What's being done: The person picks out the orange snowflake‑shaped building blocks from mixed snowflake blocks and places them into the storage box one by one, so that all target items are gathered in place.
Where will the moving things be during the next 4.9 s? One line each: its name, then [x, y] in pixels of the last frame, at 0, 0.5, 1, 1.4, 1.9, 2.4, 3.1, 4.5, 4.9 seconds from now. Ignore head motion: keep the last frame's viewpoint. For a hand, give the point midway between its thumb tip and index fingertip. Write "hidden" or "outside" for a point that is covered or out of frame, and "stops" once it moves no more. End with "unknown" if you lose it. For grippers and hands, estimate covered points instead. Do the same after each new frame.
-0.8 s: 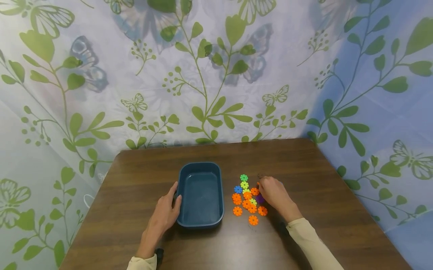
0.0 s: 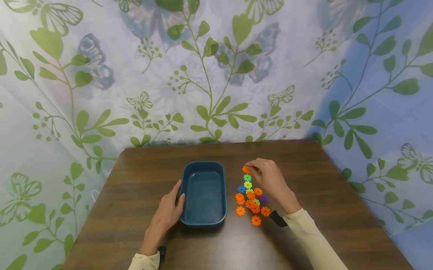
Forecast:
orange snowflake block: [246, 170] [230, 166] [207, 168] [195, 176] [191, 190] [194, 205] [195, 211] stops
right hand: [249, 169] [233, 165] [210, 166] [197, 175] [192, 188] [194, 203] [195, 209] [199, 161] [226, 152]

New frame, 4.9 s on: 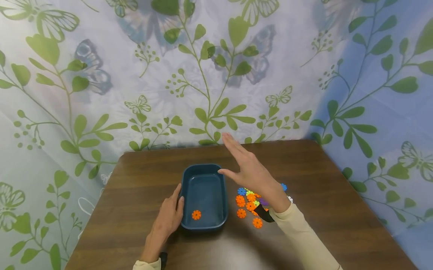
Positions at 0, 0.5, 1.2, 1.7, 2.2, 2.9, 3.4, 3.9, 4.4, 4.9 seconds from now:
right hand: [224, 154] [252, 155] [267, 168] [263, 184] [259, 193] [258, 197] [258, 198] [257, 197] [258, 195] [259, 193]

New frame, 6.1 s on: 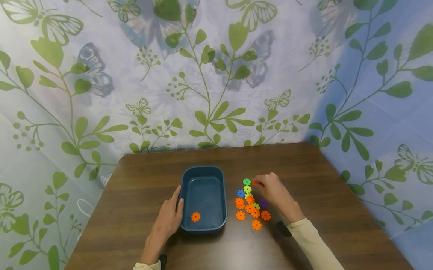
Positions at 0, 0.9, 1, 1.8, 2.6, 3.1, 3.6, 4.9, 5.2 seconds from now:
orange snowflake block: [255, 182] [248, 170] [245, 167] [228, 164] [209, 166] [198, 174] [191, 183] [195, 207] [196, 207]
right hand: [257, 186] [250, 171] [248, 170] [230, 164] [211, 167] [199, 173] [191, 183] [194, 205] [195, 205]

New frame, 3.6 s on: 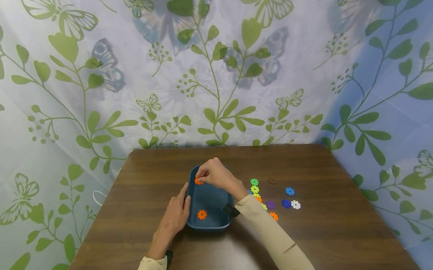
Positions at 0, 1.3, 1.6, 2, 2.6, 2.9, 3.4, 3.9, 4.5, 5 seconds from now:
orange snowflake block: [199, 181] [202, 204] stops
right hand: [200, 180] [202, 202] [202, 202] [202, 202] [199, 185] [208, 171] [243, 169] [262, 184] [267, 199] [262, 205]

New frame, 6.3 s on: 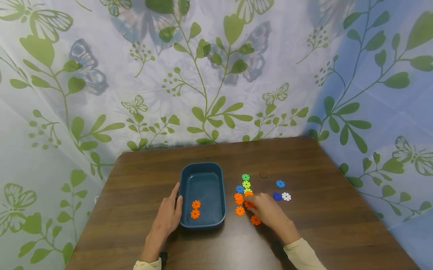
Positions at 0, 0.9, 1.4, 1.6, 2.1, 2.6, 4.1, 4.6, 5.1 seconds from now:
orange snowflake block: [248, 203] [248, 204] [248, 202] [248, 201] [247, 199] [246, 197] [235, 176] [226, 174] [213, 172]
right hand: [250, 208] [250, 208] [249, 206] [249, 206] [250, 202] [250, 199] [237, 179] [229, 176] [215, 172]

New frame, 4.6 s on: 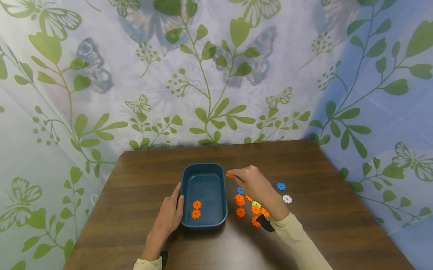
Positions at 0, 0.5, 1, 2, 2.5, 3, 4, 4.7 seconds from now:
orange snowflake block: [229, 175] [217, 172] [204, 171] [192, 178] [192, 185] [195, 191] [197, 194] [198, 195]
right hand: [232, 177] [219, 173] [206, 172] [193, 176] [192, 183] [195, 188] stops

